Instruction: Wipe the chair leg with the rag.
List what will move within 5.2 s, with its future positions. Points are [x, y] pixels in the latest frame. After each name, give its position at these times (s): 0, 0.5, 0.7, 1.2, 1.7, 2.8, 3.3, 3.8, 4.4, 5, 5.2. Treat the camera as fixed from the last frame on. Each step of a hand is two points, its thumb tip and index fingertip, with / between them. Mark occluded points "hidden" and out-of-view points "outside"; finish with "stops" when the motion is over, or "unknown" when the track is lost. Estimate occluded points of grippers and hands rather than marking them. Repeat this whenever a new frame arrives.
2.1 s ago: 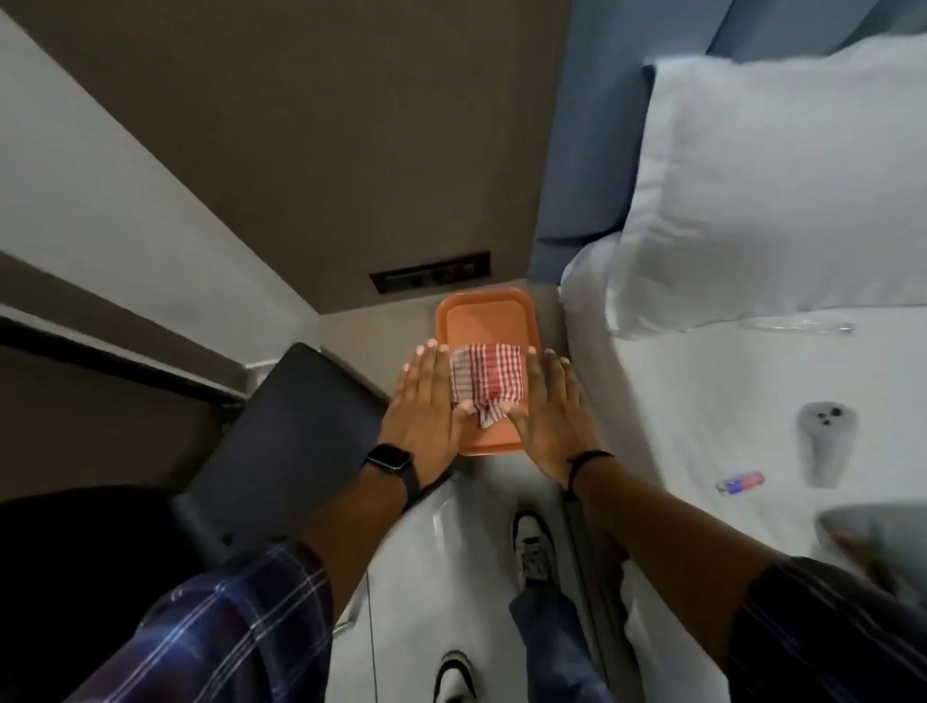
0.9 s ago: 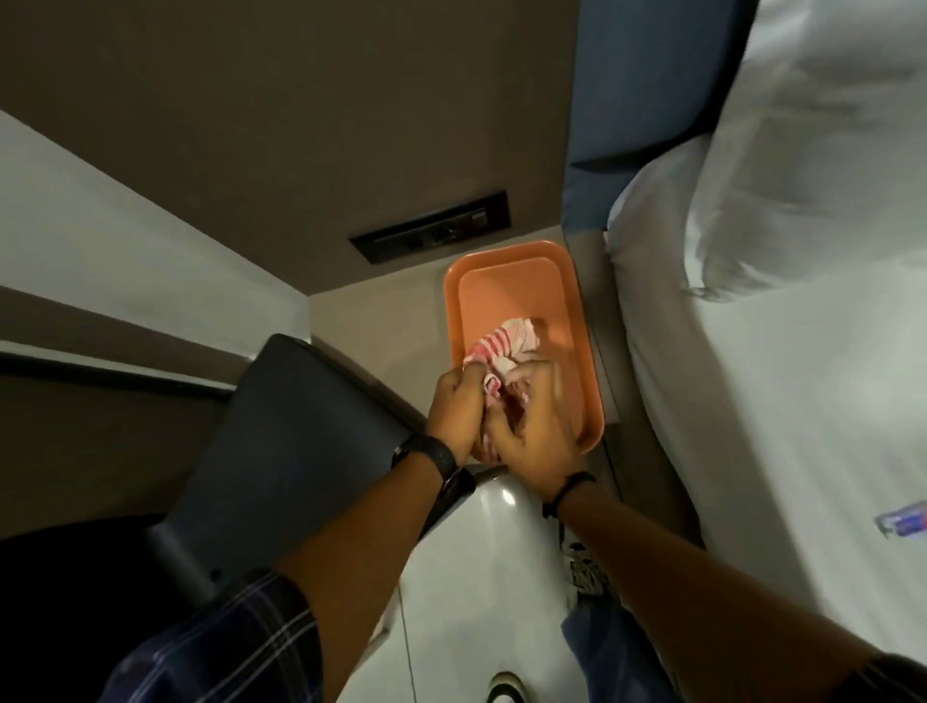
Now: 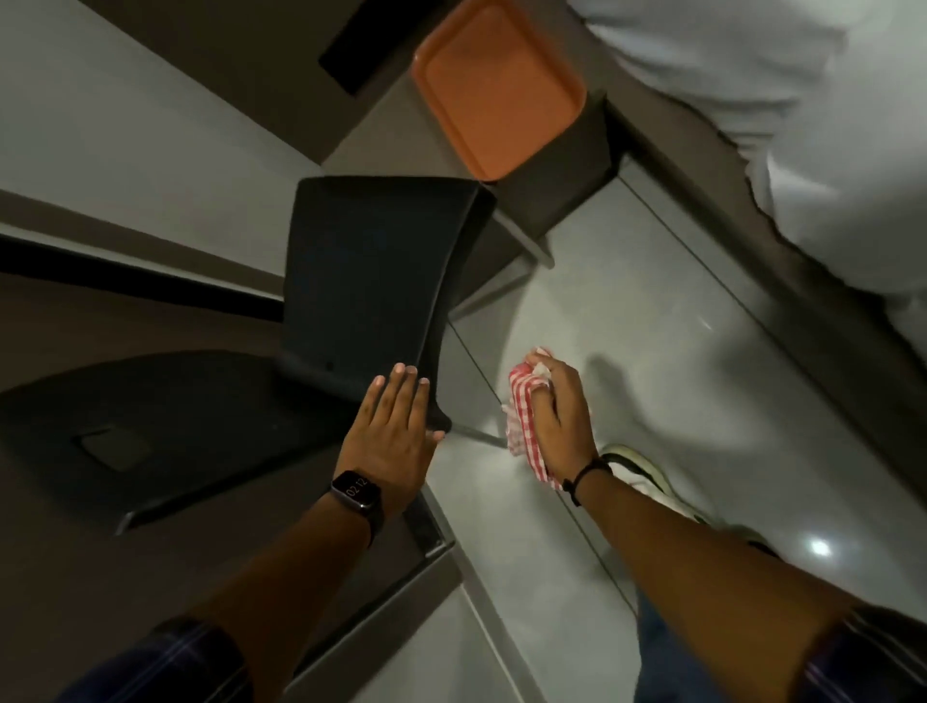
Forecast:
red and white checked rag: [527, 407] [486, 436] [460, 417] [501, 440] [470, 419] [466, 412] [458, 409] [485, 424] [467, 414] [469, 418] [474, 409]
left hand: [438, 428]/[419, 376] [437, 449]/[424, 407] [446, 440]/[433, 400] [452, 440]/[439, 402] [449, 435]/[437, 398] [443, 432]/[436, 394] [436, 423]/[438, 391] [448, 414]/[441, 376] [444, 411]/[447, 376] stops
right hand: [536, 381]/[529, 356] [490, 429]/[489, 407] [463, 424]/[461, 401] [522, 430]/[508, 416] [483, 424]/[466, 415] [453, 416]/[445, 396] [451, 413]/[438, 400] [478, 409]/[458, 416] [458, 404]/[443, 400] [457, 401]/[443, 414] [463, 401]/[446, 414]

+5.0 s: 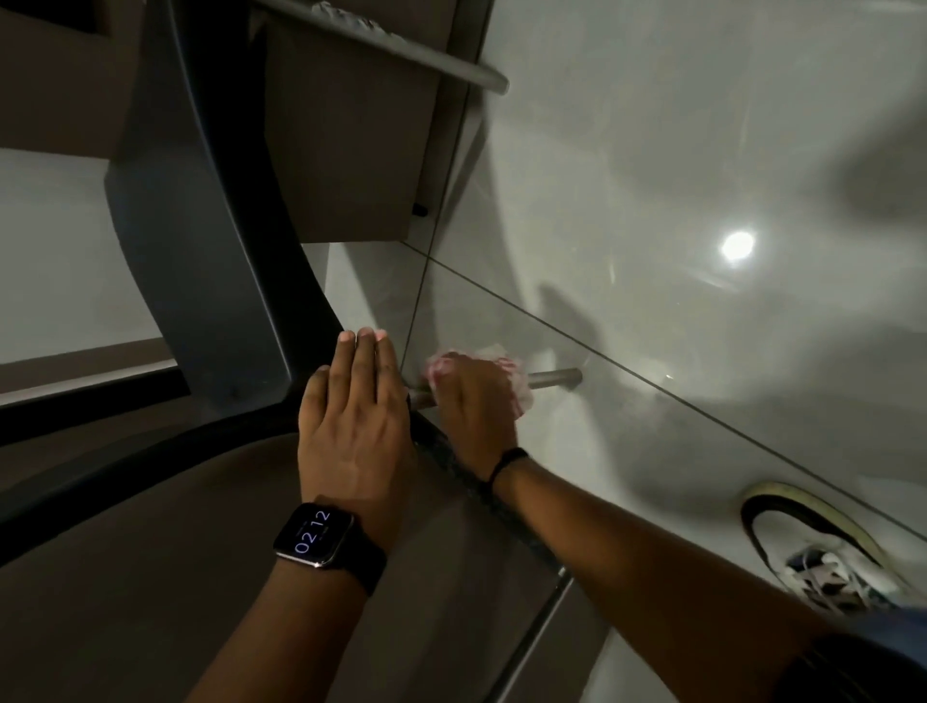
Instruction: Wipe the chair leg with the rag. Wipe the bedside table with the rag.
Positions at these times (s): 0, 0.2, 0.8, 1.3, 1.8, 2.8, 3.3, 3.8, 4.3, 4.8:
red and white checked rag: [479, 375] [482, 358] [540, 372] outside outside [414, 5] outside outside outside [444, 30]
left hand: [396, 395]/[373, 326] [394, 395]/[372, 326] [373, 146]/[330, 70] outside outside outside outside outside outside outside
right hand: [439, 359]/[432, 391] [449, 356]/[443, 387] [547, 341]/[522, 370] outside [410, 4]/outside [401, 13]/[395, 37] outside/[358, 25] outside outside [432, 21]/[438, 17]

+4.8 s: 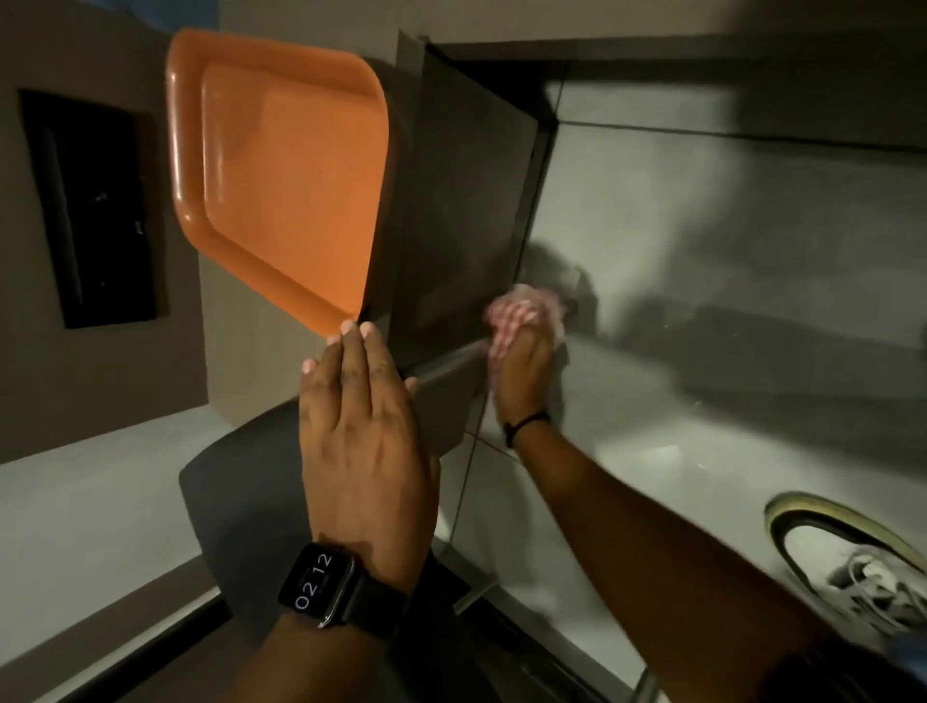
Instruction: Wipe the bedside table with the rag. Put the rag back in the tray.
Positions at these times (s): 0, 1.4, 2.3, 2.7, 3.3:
red and white checked rag: [520, 317] [496, 319] [482, 320] [496, 321] outside
left hand: [397, 386]/[357, 329] [393, 410]/[355, 318] [404, 405]/[358, 322] [390, 397]/[351, 326] outside
right hand: [511, 316]/[510, 300] [471, 334]/[452, 316] [442, 325]/[442, 333] [484, 324]/[462, 318] outside

